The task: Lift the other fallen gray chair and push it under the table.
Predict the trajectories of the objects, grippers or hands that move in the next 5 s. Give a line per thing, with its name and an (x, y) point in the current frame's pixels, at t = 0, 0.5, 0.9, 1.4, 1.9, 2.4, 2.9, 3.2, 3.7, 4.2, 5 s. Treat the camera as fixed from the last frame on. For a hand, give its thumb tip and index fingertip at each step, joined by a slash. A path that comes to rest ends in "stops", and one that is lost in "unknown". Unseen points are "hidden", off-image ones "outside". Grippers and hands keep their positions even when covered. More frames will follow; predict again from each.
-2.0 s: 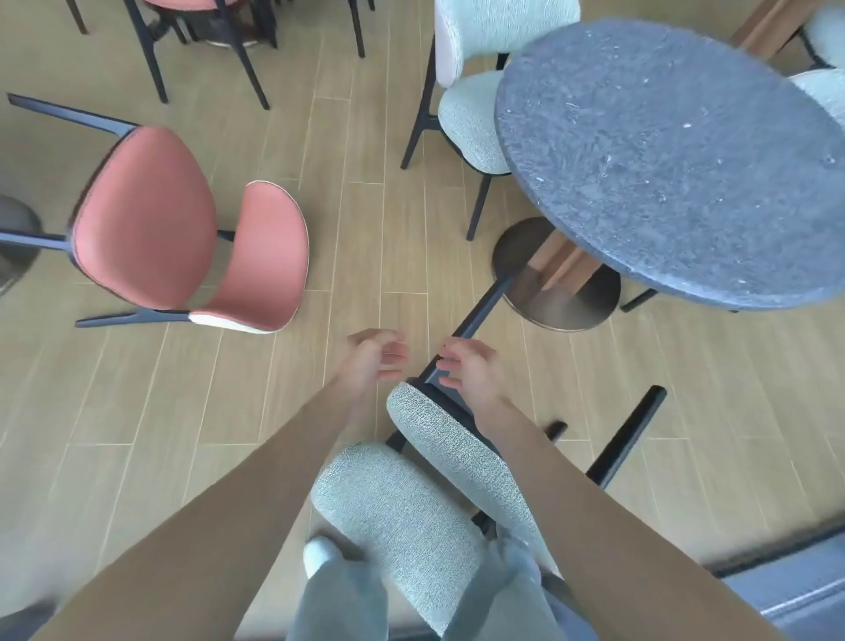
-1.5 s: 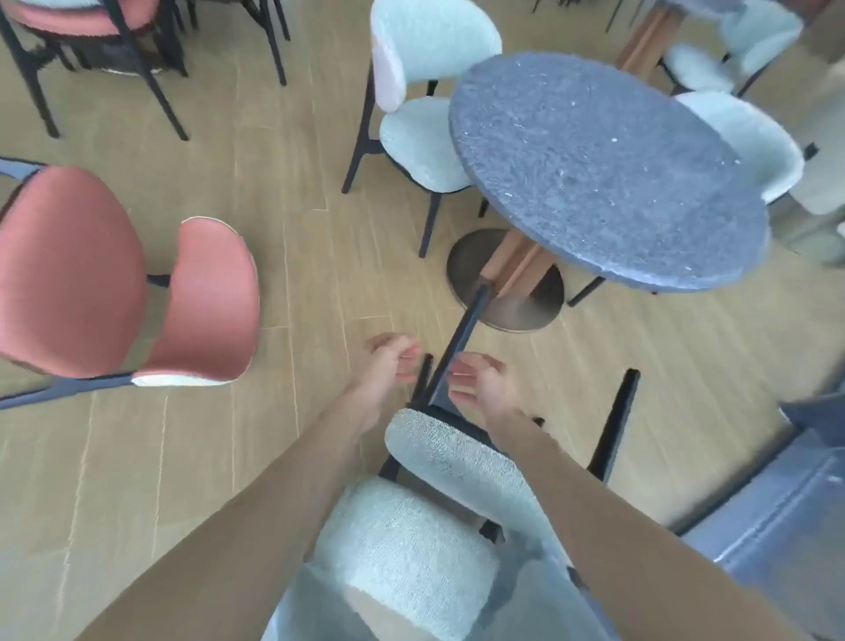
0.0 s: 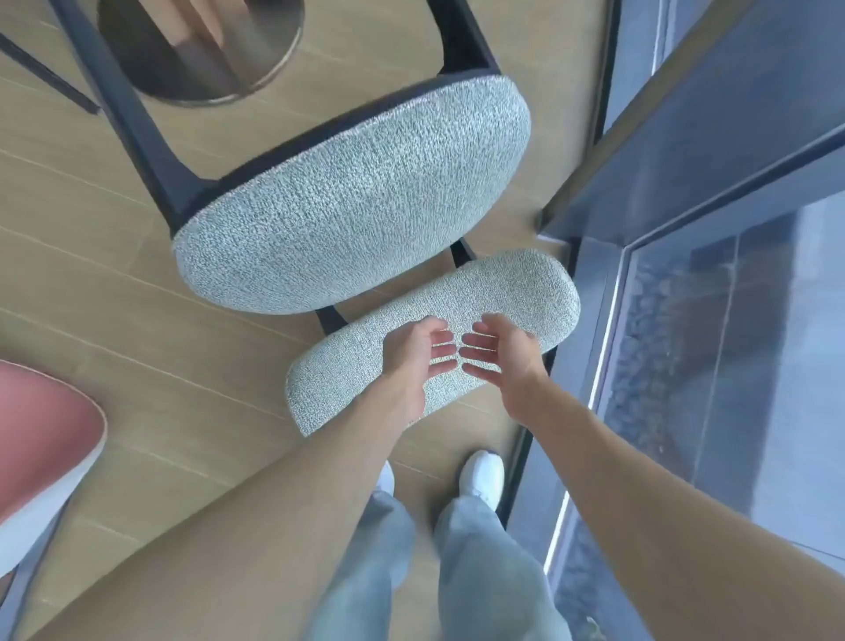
gray upholstered chair: (376, 244) (376, 244) (423, 351) (418, 347) (412, 342) (354, 302) (268, 134) (242, 61) outside outside outside
left hand: (441, 326)/(448, 326) (441, 393)/(448, 406) (435, 387)/(452, 396) (432, 388)/(434, 394) (409, 396)/(414, 402) (356, 382)/(365, 397) (226, 283)/(256, 345) (169, 166)/(210, 239) outside/(116, 6) outside outside
right hand: (480, 319)/(469, 331) (464, 380)/(464, 391) (465, 372)/(463, 386) (471, 365)/(462, 377) (460, 369)/(450, 383) (423, 354)/(426, 388) (344, 257)/(373, 325) (291, 149)/(359, 226) outside/(349, 12) outside outside

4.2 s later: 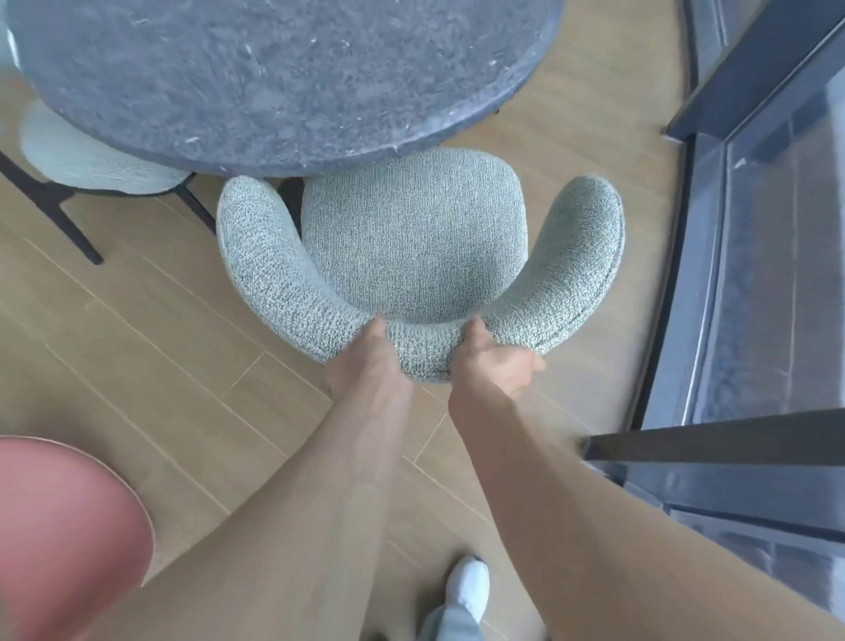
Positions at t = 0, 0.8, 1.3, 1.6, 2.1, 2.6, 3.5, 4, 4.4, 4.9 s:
gray upholstered chair: (419, 271) (404, 248) (410, 246) (410, 246) (410, 246) (411, 271) (417, 293) (427, 320) (428, 324) (413, 311)
left hand: (387, 320)/(381, 340) (285, 281)/(304, 301) (332, 239)/(339, 256) (397, 226)/(395, 236) (400, 301)/(402, 307) (418, 319)/(406, 327) (423, 353)/(400, 363) (450, 382)/(432, 390) (447, 386)/(433, 399) (433, 366)/(419, 374)
right hand: (477, 315)/(509, 354) (502, 256)/(516, 326) (542, 215)/(544, 274) (511, 183)/(509, 226) (436, 297)/(440, 304) (424, 315)/(431, 323) (432, 349)/(441, 362) (462, 377)/(472, 385) (461, 388)/(470, 395) (448, 358)/(458, 365)

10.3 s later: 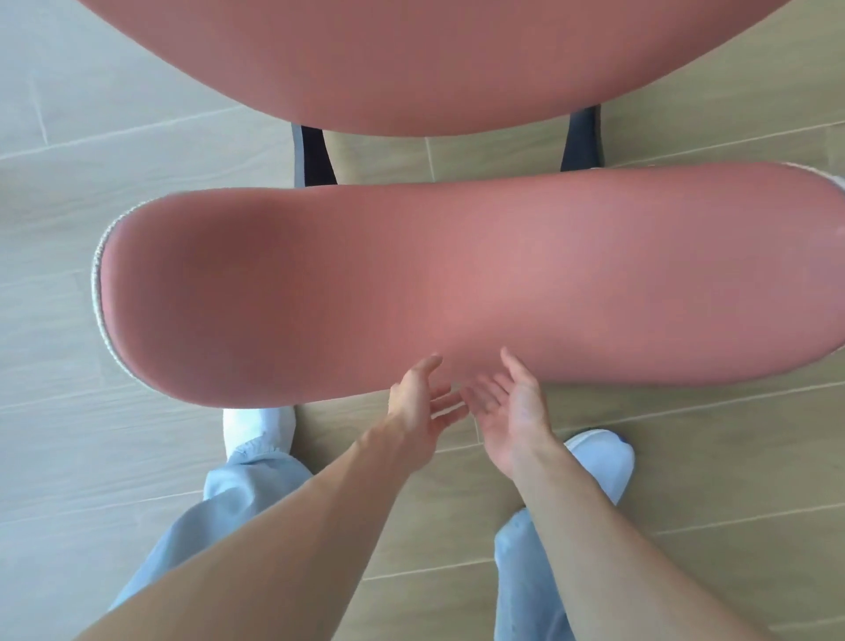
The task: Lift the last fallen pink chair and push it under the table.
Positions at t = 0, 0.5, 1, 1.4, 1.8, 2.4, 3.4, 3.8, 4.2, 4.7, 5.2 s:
pink upholstered chair: (456, 205) (464, 244) (456, 245) (470, 141) hidden hidden hidden hidden hidden hidden hidden
left hand: (446, 359)/(438, 377) (434, 360)/(430, 373) (411, 358)/(404, 367) (395, 384)/(386, 404) unknown
right hand: (493, 349)/(487, 365) (506, 341)/(497, 360) (510, 343)/(501, 351) (560, 353)/(544, 384) unknown

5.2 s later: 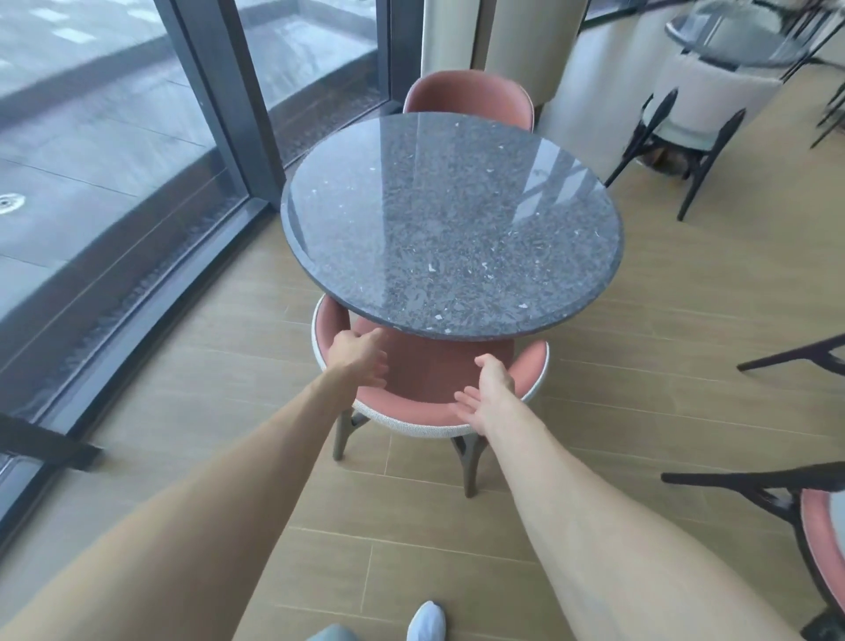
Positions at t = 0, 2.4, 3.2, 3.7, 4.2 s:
pink upholstered chair: (429, 377) (408, 395) (411, 401) (411, 406) (410, 393)
left hand: (380, 339)/(383, 349) (398, 425)/(388, 430) (405, 440)/(393, 447) (404, 455)/(396, 462) (400, 427)/(394, 434)
right hand: (472, 361)/(472, 371) (409, 405)/(409, 413) (416, 417)/(417, 425) (420, 430)/(422, 437) (414, 422)/(417, 427)

